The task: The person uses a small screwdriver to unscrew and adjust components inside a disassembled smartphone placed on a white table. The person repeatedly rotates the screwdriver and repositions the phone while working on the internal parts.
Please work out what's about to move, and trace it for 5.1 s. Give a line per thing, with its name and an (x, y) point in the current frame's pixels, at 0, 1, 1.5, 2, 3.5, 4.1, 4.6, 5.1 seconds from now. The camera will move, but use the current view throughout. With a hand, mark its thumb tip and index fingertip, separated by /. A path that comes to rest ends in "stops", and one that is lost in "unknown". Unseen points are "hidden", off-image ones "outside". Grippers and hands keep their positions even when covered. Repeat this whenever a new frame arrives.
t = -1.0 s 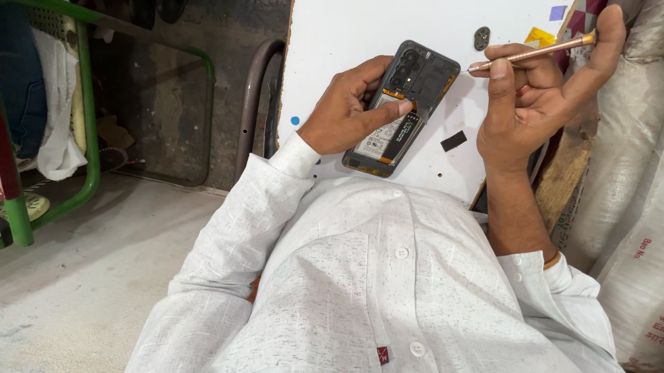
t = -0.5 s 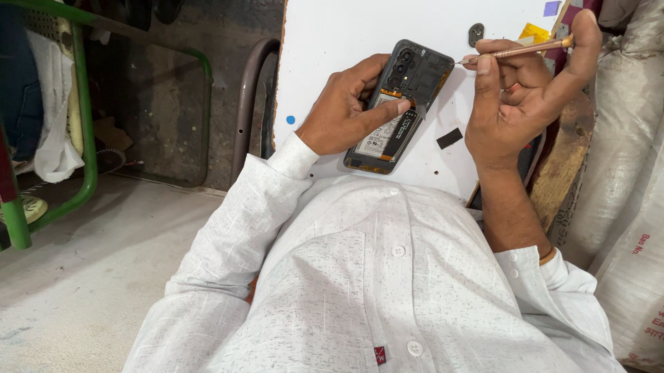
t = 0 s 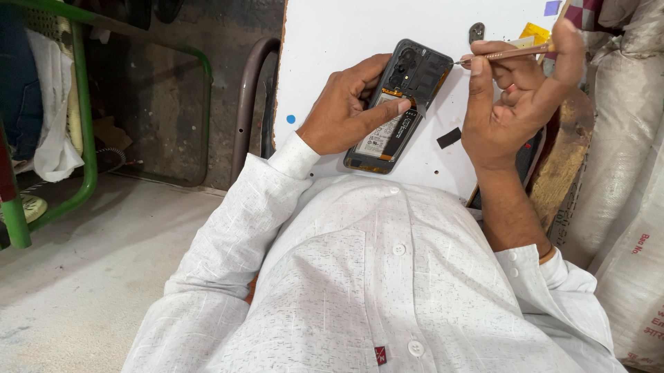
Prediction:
black disassembled smartphone: (398, 107) (397, 108) (397, 108) (398, 107) (402, 23) (390, 18) (388, 26) (386, 24)
small copper-colored screwdriver: (508, 55) (505, 55) (502, 58) (502, 58) outside outside outside outside
left hand: (408, 107)/(411, 65) (406, 107)/(410, 68) (405, 108)/(410, 67) (406, 110)/(410, 64) (440, 51)/outside (434, 45)/outside (420, 57)/(419, 19) (419, 58)/(415, 25)
right hand: (482, 60)/(559, 35) (470, 65)/(557, 31) (468, 64)/(553, 34) (473, 63)/(556, 35) outside (490, 2)/outside (487, 6)/outside (483, 6)/outside

